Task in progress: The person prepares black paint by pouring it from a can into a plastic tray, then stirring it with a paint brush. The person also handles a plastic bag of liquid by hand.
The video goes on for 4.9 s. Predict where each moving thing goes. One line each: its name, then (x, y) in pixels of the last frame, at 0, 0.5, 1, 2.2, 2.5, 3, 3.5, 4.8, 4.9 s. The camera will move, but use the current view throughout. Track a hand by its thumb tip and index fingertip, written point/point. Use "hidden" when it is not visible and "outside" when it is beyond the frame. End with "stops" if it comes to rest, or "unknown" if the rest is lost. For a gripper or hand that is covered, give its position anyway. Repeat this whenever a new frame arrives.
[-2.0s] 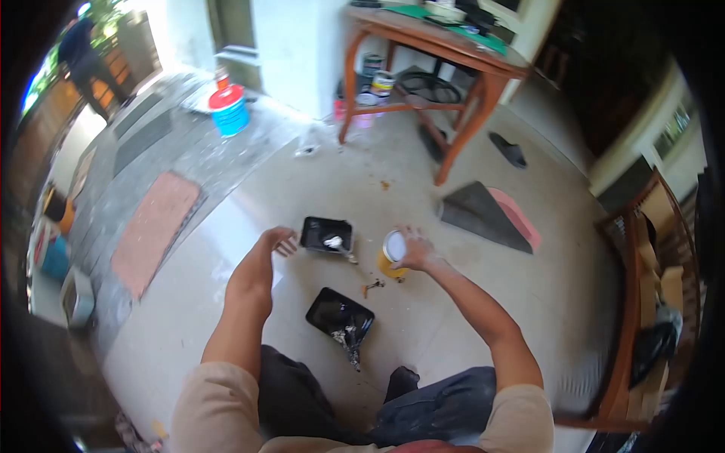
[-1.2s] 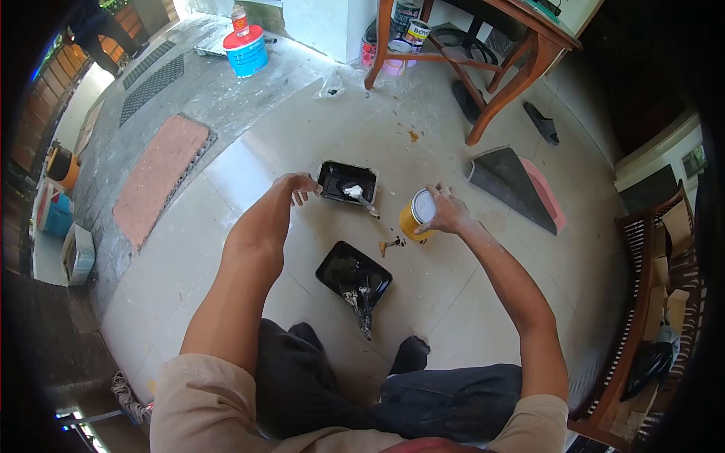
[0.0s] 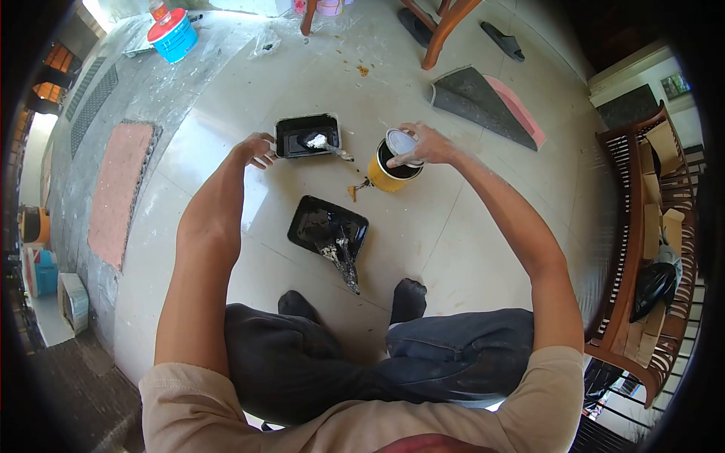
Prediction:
yellow and red paint can: (394, 165) (394, 165) (394, 165) (399, 164) (398, 163) (405, 183) (403, 213) stops
round paint can lid: (401, 143) (434, 114) (457, 205) (438, 203) stops
plastic paint tray with pale rim: (307, 136) (322, 155) (328, 158) (328, 158) (328, 158) (328, 158) (329, 161) (337, 190) (338, 192)
black plastic paint tray: (327, 229) (327, 229) (327, 229) (236, 238) stops
left hand: (272, 155)/(276, 143) (282, 168)/(288, 154) (284, 169)/(280, 164) (211, 263)/(214, 264) (233, 276)/(240, 284) (298, 189)/(291, 186) (291, 174)/(296, 178) (343, 223)/(306, 197) (343, 225)/(307, 198)
right hand: (393, 166)/(401, 130) (425, 112)/(431, 106) (456, 207)/(470, 194) (383, 185)/(420, 145) (376, 176)/(417, 151) (387, 201)/(425, 168) (378, 240)/(412, 206) (384, 233)/(409, 207) (385, 235)/(409, 207)

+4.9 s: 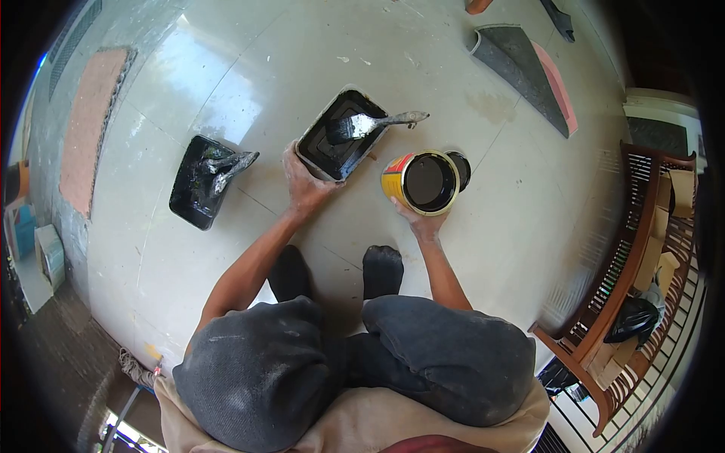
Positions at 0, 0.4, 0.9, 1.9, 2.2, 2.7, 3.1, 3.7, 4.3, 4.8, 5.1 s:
yellow and red paint can: (420, 182) (427, 185) (432, 185) (415, 181) (413, 177) (413, 175) (414, 174) (419, 171) (426, 167) stops
plastic paint tray with pale rim: (341, 136) (348, 151) (352, 162) stops
left hand: (341, 176)/(300, 139) (349, 191)/(307, 154) (354, 200)/(312, 165) (354, 205)/(313, 170) (352, 203)/(312, 170) (354, 201)/(311, 169) (354, 201)/(311, 169) (355, 207)/(312, 170) stops
right hand: (394, 201)/(430, 172) (399, 207)/(435, 175) (403, 214)/(446, 171) (389, 215)/(427, 155) (388, 211)/(420, 154) (383, 212)/(417, 149) (382, 209)/(415, 148) (387, 209)/(423, 143) (388, 210)/(424, 146) (388, 209)/(421, 150) (390, 212)/(421, 154)

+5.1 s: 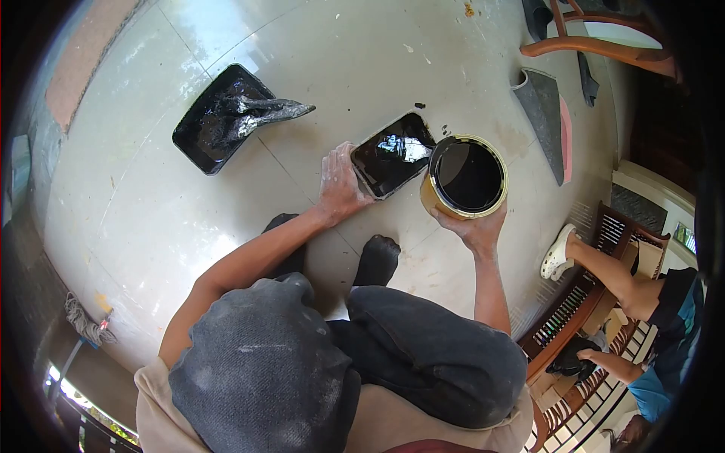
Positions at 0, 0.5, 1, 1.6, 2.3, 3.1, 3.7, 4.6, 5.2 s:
yellow and red paint can: (466, 178) (460, 177) (461, 180) (457, 183) (452, 182) (446, 179) (454, 187) (456, 193) (457, 197)
wide black-stained paint brush: (256, 105) (256, 105) (256, 105) (256, 105) (256, 105) (216, 153) (368, 149) (413, 148) (404, 159)
left hand: (381, 194)/(352, 143) (353, 184)/(319, 146) (307, 136)/(291, 133) (336, 156)/(326, 152) (288, 103)/(305, 112) (223, 204)/(224, 195) (346, 178)/(323, 208) (384, 167)/(354, 199) (370, 181)/(336, 210)
right hand: (434, 211)/(476, 168) (431, 209)/(475, 165) (431, 213)/(470, 172) (432, 218)/(462, 180) (434, 214)/(456, 182) (424, 215)/(451, 176) (423, 223)/(446, 189) unknown

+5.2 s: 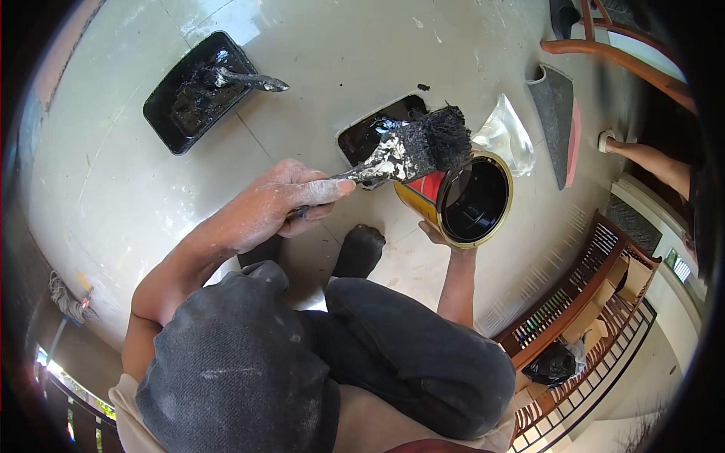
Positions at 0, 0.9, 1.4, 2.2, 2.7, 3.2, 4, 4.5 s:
yellow and red paint can: (453, 196) (461, 208) (448, 225) (457, 227) (461, 215) (455, 217) (449, 213) (433, 212)
wide black-stained paint brush: (397, 155) (213, 72) (319, 123) (451, 213) (431, 242) (457, 209) (206, 90) (152, 142)
left hand: (350, 183)/(307, 215) (179, 120)/(179, 163) (259, 166)/(234, 204) (398, 230)/(347, 253) (369, 253)/(319, 269) (396, 223)/(346, 253) (181, 140)/(173, 189) (138, 177)/(152, 213)
right hand: (410, 226)/(433, 194) (416, 241)/(449, 211) (406, 249)/(433, 223) (404, 242)/(437, 214) (417, 228)/(437, 201) (404, 232)/(429, 209) (419, 227)/(469, 207) (407, 224)/(455, 209)

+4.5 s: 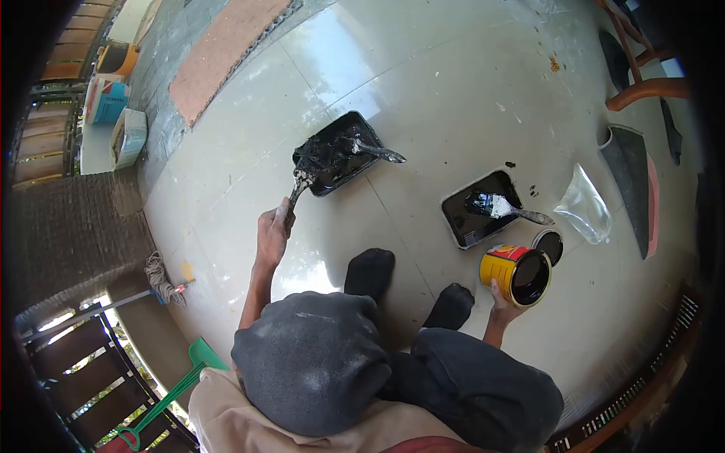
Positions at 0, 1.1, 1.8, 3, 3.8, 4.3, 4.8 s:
round paint can lid: (548, 246) (548, 246) (549, 249) (526, 277) (521, 272) stops
left hand: (285, 199)/(288, 229) (258, 184)/(262, 185) (370, 209)/(369, 222) (373, 210)/(374, 224) (367, 208)/(370, 221) (366, 205)/(367, 220) (366, 205)/(355, 228)
right hand: (492, 283)/(535, 273) (520, 290)/(550, 287) (538, 254)/(578, 251) (512, 299)/(557, 282) (591, 309)/(579, 267) (579, 295)/(571, 269) (559, 304)/(574, 324)

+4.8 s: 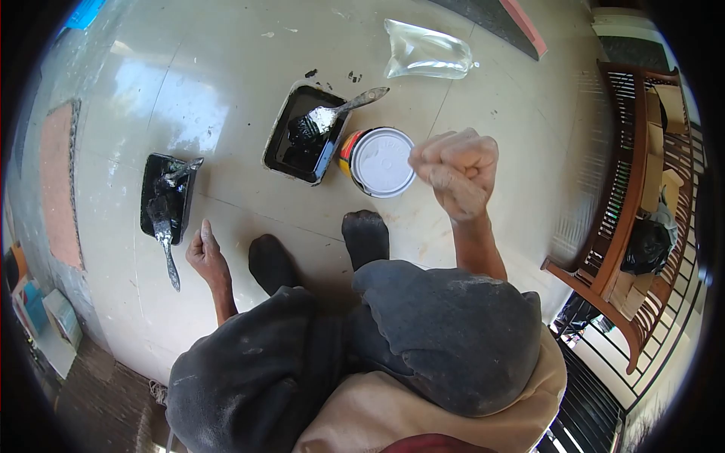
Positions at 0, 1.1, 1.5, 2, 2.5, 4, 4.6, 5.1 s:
yellow and red paint can: (374, 161) (374, 161) (374, 161) (374, 161) (388, 146) (420, 93) stops
round paint can lid: (384, 162) (384, 162) (384, 162) (384, 162) (399, 146) (443, 87) stops
paint brush with pale handle: (332, 114) (332, 114) (332, 114) (332, 114) (332, 114) (327, 113) (309, 132) (297, 161)
left hand: (203, 223)/(211, 248) (200, 214)/(206, 239) (201, 215)/(206, 239) (200, 218)/(203, 243) (252, 201)/(229, 195) (313, 181)/(260, 147) stops
right hand: (421, 171)/(466, 177) (380, 169)/(381, 170) (395, 158)/(393, 162) (380, 159)/(387, 116) (392, 170)/(400, 108) (326, 126)/(323, 109) (306, 153)/(303, 134) (294, 179)/(290, 162)

